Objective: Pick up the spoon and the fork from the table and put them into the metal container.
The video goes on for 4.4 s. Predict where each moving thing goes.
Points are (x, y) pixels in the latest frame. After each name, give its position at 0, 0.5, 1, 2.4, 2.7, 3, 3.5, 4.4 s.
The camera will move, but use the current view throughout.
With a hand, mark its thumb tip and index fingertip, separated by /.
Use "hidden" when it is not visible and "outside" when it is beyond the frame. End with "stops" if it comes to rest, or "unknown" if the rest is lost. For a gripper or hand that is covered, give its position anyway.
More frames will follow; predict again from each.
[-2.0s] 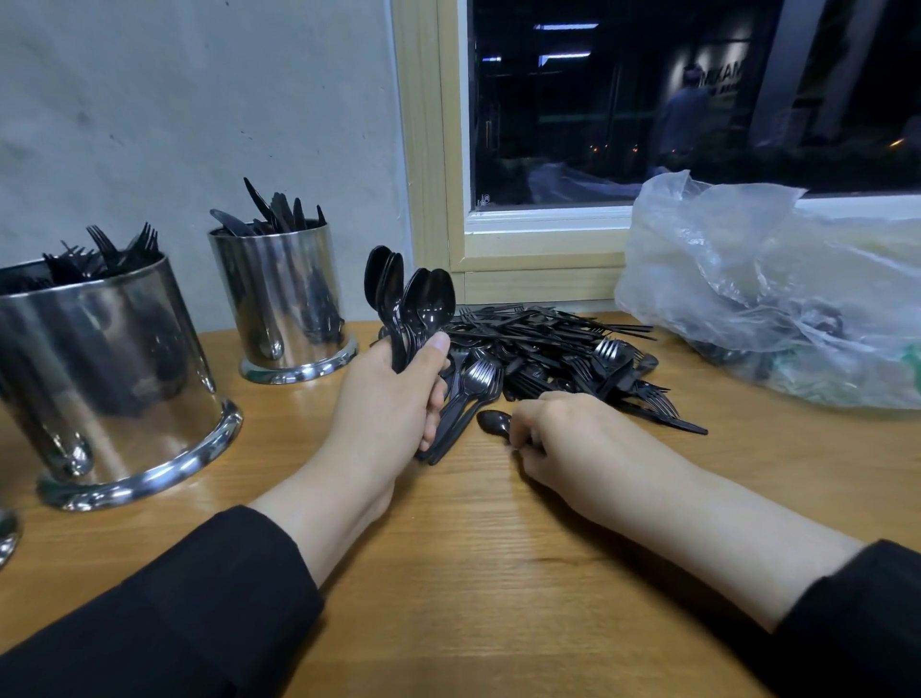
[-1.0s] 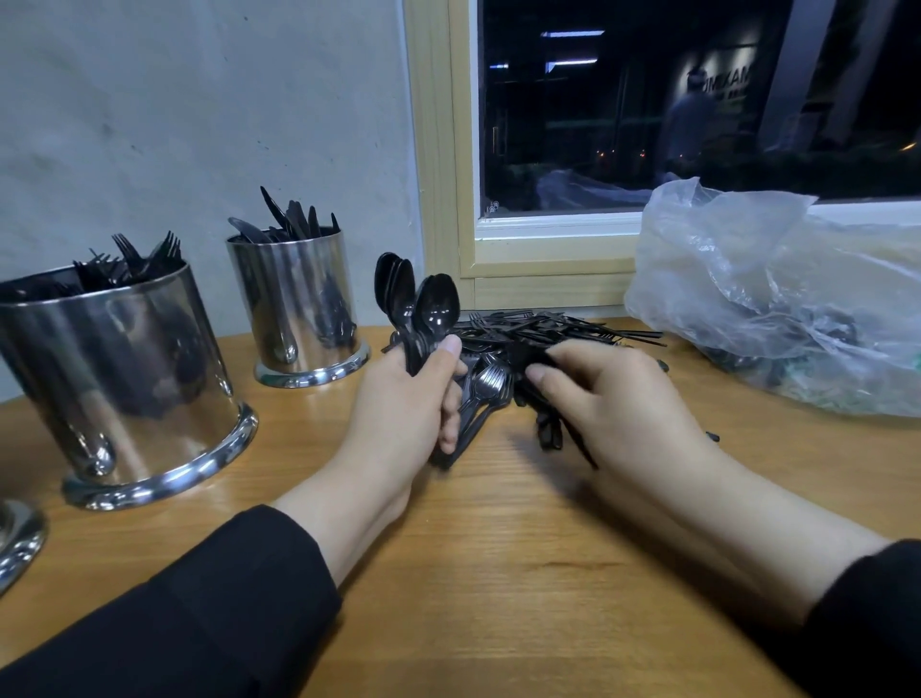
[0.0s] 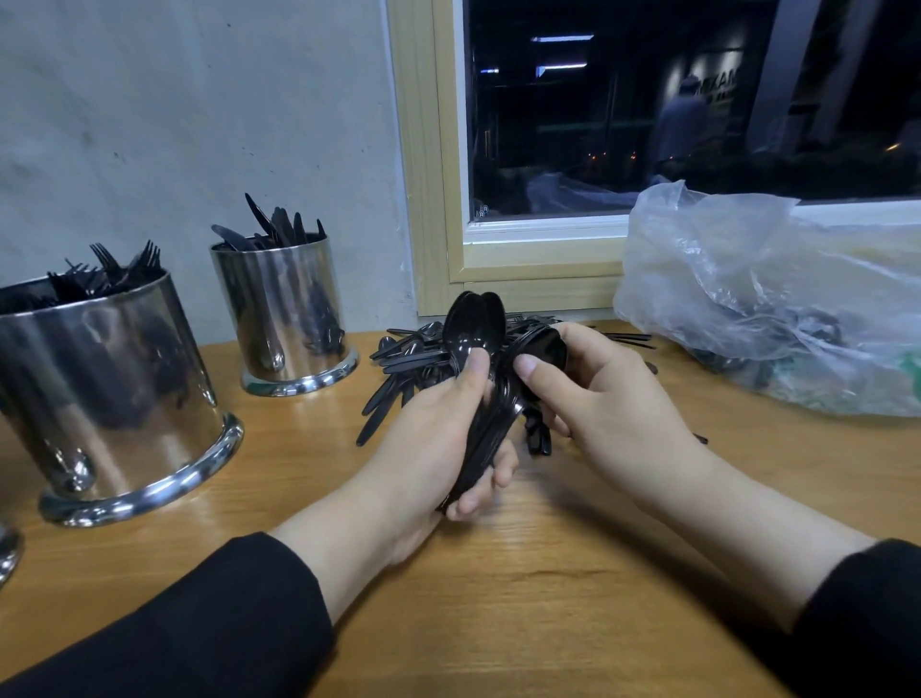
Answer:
bunch of black plastic spoons: (486, 377) (515, 388) (377, 339) (394, 359) (361, 350) (363, 350) (396, 363) (406, 376)
bunch of black plastic forks: (463, 417) (463, 417) (463, 417) (430, 322) (405, 333) (408, 333) (439, 346) (447, 373)
black plastic fork: hidden hidden hidden (457, 439) (462, 439) (466, 432) (435, 383) hidden
left hand: (486, 347)/(518, 413) (536, 385)/(529, 471) (416, 346)/(403, 378) (417, 366)/(405, 415) (394, 372)/(408, 372) (392, 370)/(404, 392) (416, 383)/(429, 386) (430, 409)/(441, 433)
right hand: (521, 361)/(522, 372) (521, 368)/(515, 340) (513, 380)/(503, 373) (472, 319)/(465, 310) (497, 415)/(488, 406) (503, 414)/(499, 404) (471, 337)/(482, 313) (478, 339)/(485, 343)

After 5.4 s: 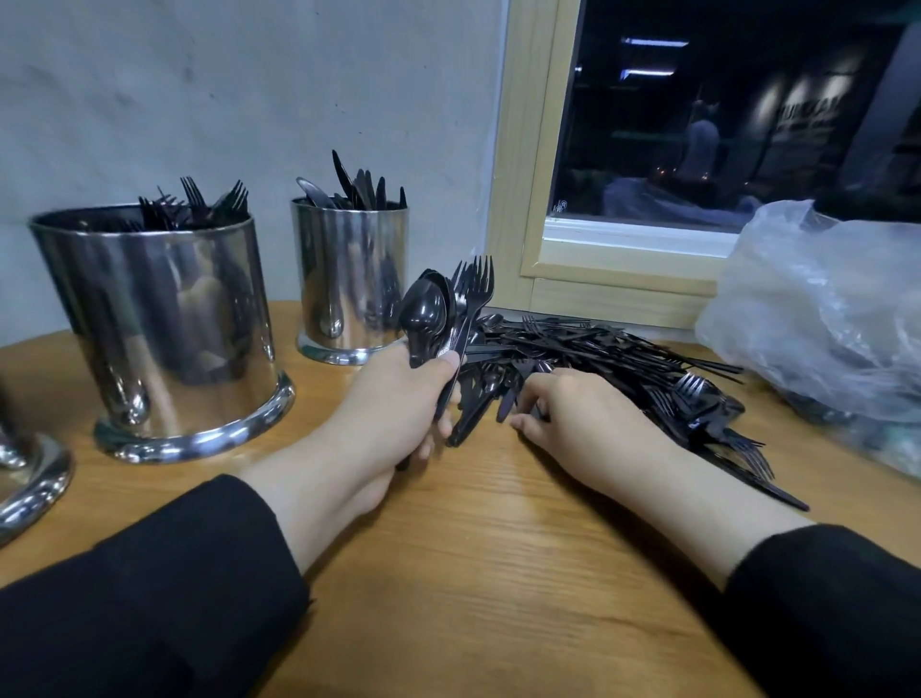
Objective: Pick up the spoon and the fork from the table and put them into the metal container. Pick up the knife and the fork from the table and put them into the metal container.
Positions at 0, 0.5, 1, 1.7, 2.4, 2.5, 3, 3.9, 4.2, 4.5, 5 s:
bunch of black plastic spoons: (423, 334) (404, 327) (445, 334) (451, 333) outside outside outside hidden hidden outside outside
bunch of black plastic forks: (465, 317) (449, 306) (497, 311) (509, 314) (321, 61) (262, 53) (158, 189) stops
black plastic fork: (538, 409) (540, 313) (491, 342) hidden hidden hidden hidden hidden hidden hidden hidden
left hand: (451, 354)/(453, 371) (436, 346)/(438, 362) (473, 350)/(483, 365) (488, 355)/(489, 384) (128, 203)/(185, 247) (30, 201)/(92, 256) (79, 217)/(100, 276) outside outside outside outside/(40, 204)
right hand: (509, 413)/(519, 413) (562, 342)/(556, 318) (492, 369)/(479, 365) (523, 327)/(518, 322) outside/(304, 10) outside (103, 95)/(175, 160) outside outside outside (292, 345)/(315, 363)

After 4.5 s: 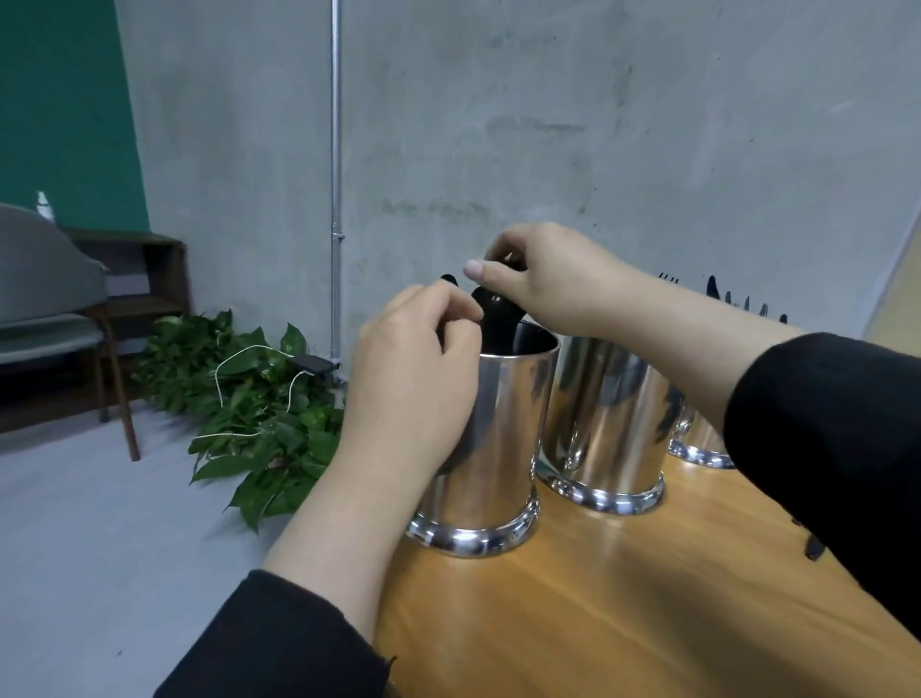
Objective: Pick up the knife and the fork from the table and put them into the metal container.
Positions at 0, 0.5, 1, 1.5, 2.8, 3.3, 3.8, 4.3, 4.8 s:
bunch of black plastic spoons: (498, 317) (524, 329) hidden hidden hidden hidden hidden hidden hidden
left hand: (447, 320)/(479, 320) (754, 371)/(788, 369) outside outside outside outside outside outside outside
right hand: (468, 261)/(490, 272) (835, 473)/(810, 484) outside outside outside outside outside outside outside

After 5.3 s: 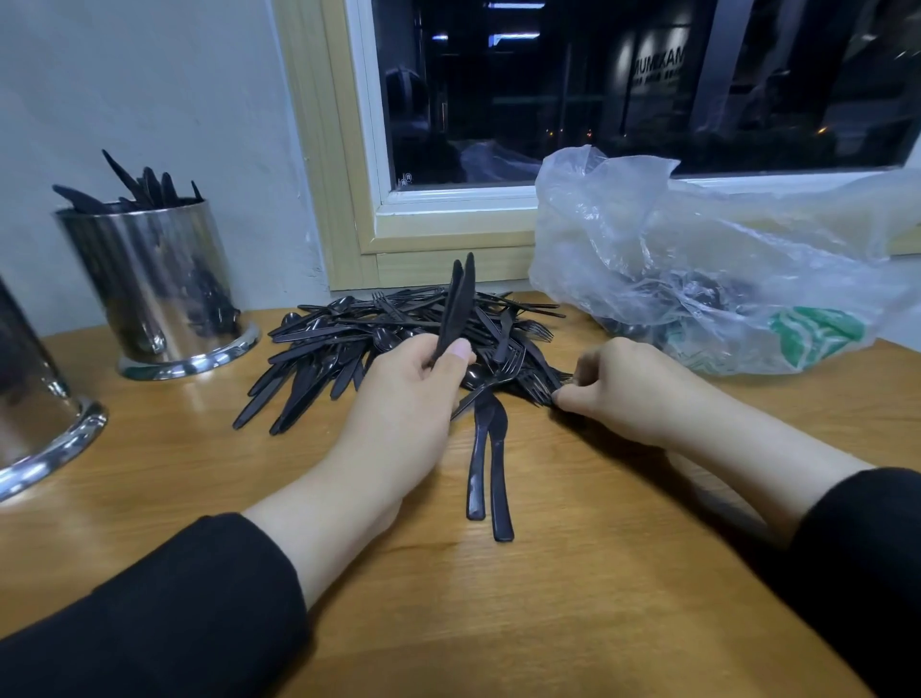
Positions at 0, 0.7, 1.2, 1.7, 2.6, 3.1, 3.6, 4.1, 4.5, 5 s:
bunch of black plastic knives: (455, 317) (407, 320) (387, 301) (402, 302) (411, 317) (395, 314) (395, 309) (435, 307) (413, 310) (376, 295)
black plastic knife: (561, 399) (443, 324) hidden hidden hidden hidden hidden hidden hidden hidden
black plastic knife: (476, 458) (476, 458) (476, 458) (500, 434) (512, 432) (521, 435) (513, 446) (507, 365) (434, 295) hidden
black plastic knife: (498, 469) (498, 469) (498, 469) (498, 469) (498, 469) (498, 469) (498, 469) (498, 469) (498, 469) (478, 466)
left hand: (454, 337)/(473, 364) (447, 318)/(453, 353) (400, 317)/(428, 343) (418, 324)/(443, 347) (411, 338)/(437, 363) (400, 330)/(428, 352) (401, 326)/(428, 350) (444, 329)/(470, 359) (437, 326)/(447, 351) (408, 310)/(412, 338)
right hand: (553, 390)/(580, 400) (482, 387)/(519, 395) (436, 474)/(512, 455) (495, 473)/(528, 448) (512, 439)/(540, 435) (521, 437)/(533, 426) (505, 440)/(515, 435) (521, 322)/(523, 355) (478, 363)/(517, 397) (473, 482)/(507, 469)

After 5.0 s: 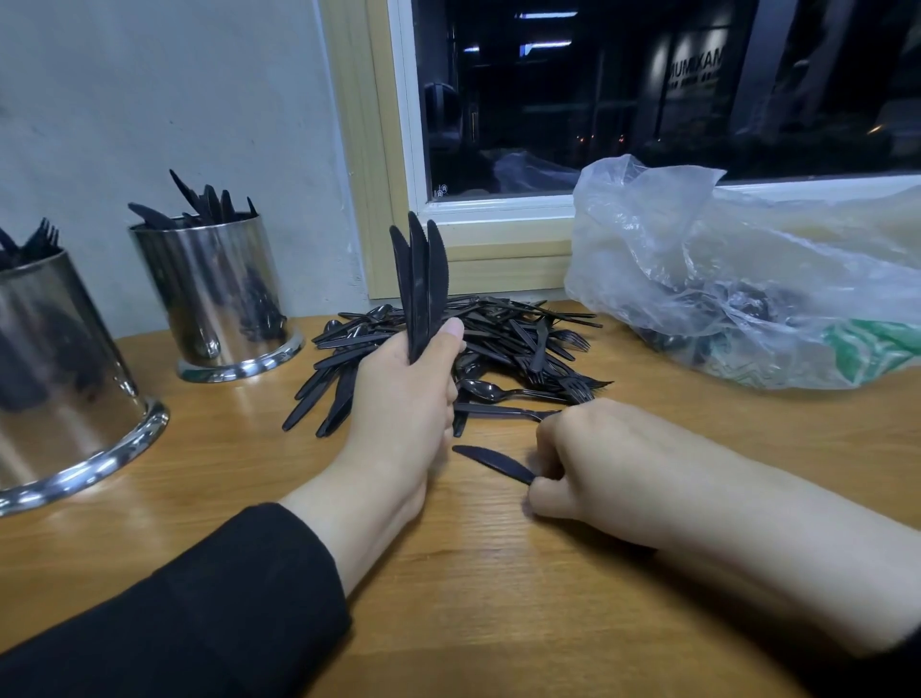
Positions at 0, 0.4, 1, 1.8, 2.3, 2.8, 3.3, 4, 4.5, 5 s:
bunch of black plastic knives: (422, 305) (416, 301) (422, 321) (449, 335) (444, 333) (415, 327) (380, 316) (385, 318) (364, 308) (380, 313)
black plastic knife: (524, 475) (523, 426) (419, 328) hidden hidden hidden hidden hidden hidden hidden
black plastic knife: hidden hidden hidden hidden (556, 367) (494, 313) (388, 317) hidden hidden hidden
black plastic knife: hidden hidden hidden (559, 316) (559, 316) (559, 316) (559, 316) (535, 281) (374, 308) hidden
left hand: (452, 321)/(456, 348) (451, 319)/(456, 361) (449, 329)/(470, 352) (482, 346)/(493, 383) (476, 342)/(490, 376) (453, 325)/(474, 359) (409, 319)/(437, 336) (423, 312)/(457, 342) (400, 301)/(425, 341) (416, 318)/(434, 338)
right hand: (514, 491)/(547, 479) (523, 440)/(555, 440) (532, 341)/(529, 359) (535, 366)/(536, 363) (545, 371)/(549, 360) (538, 330)/(522, 313) (593, 324)/(594, 329) (561, 306)/(574, 332) (524, 306)/(525, 309) (558, 317)/(562, 325)

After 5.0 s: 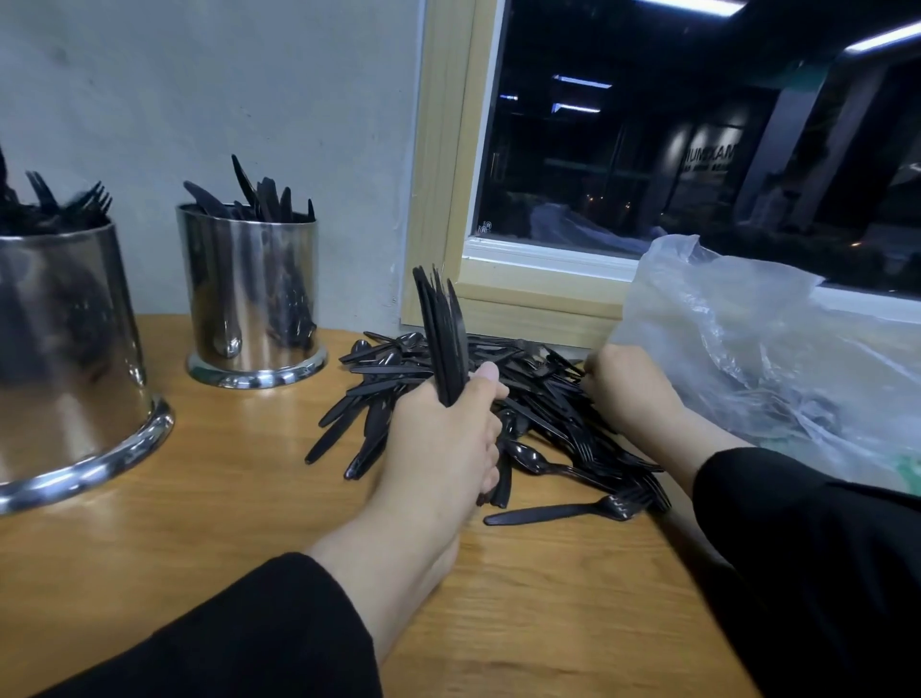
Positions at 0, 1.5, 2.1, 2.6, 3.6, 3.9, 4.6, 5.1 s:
bunch of black plastic knives: (448, 357) (412, 353) (409, 349) (433, 349) (472, 397) (478, 403) (476, 398) (458, 383)
black plastic knife: hidden (539, 363) (559, 355) (518, 373) hidden hidden hidden hidden
black plastic fork: (561, 512) (561, 512) (561, 512) (561, 512) (566, 501) (560, 487) (540, 415) (523, 390)
black plastic fork: hidden hidden hidden hidden hidden hidden (627, 473) (630, 429)
left hand: (487, 369)/(501, 395) (441, 365)/(459, 371) (436, 361)/(457, 364) (498, 346)/(488, 378) (509, 423)/(481, 468) (507, 428)/(507, 470) (494, 429)/(505, 453) (481, 407)/(495, 435)
right hand: (602, 383)/(605, 393) (541, 367)/(560, 376) (582, 359)/(586, 365) (518, 414)/(484, 386) (614, 500)/(631, 471) (620, 479)/(627, 473) (618, 488)/(606, 444) (686, 411)/(679, 436)

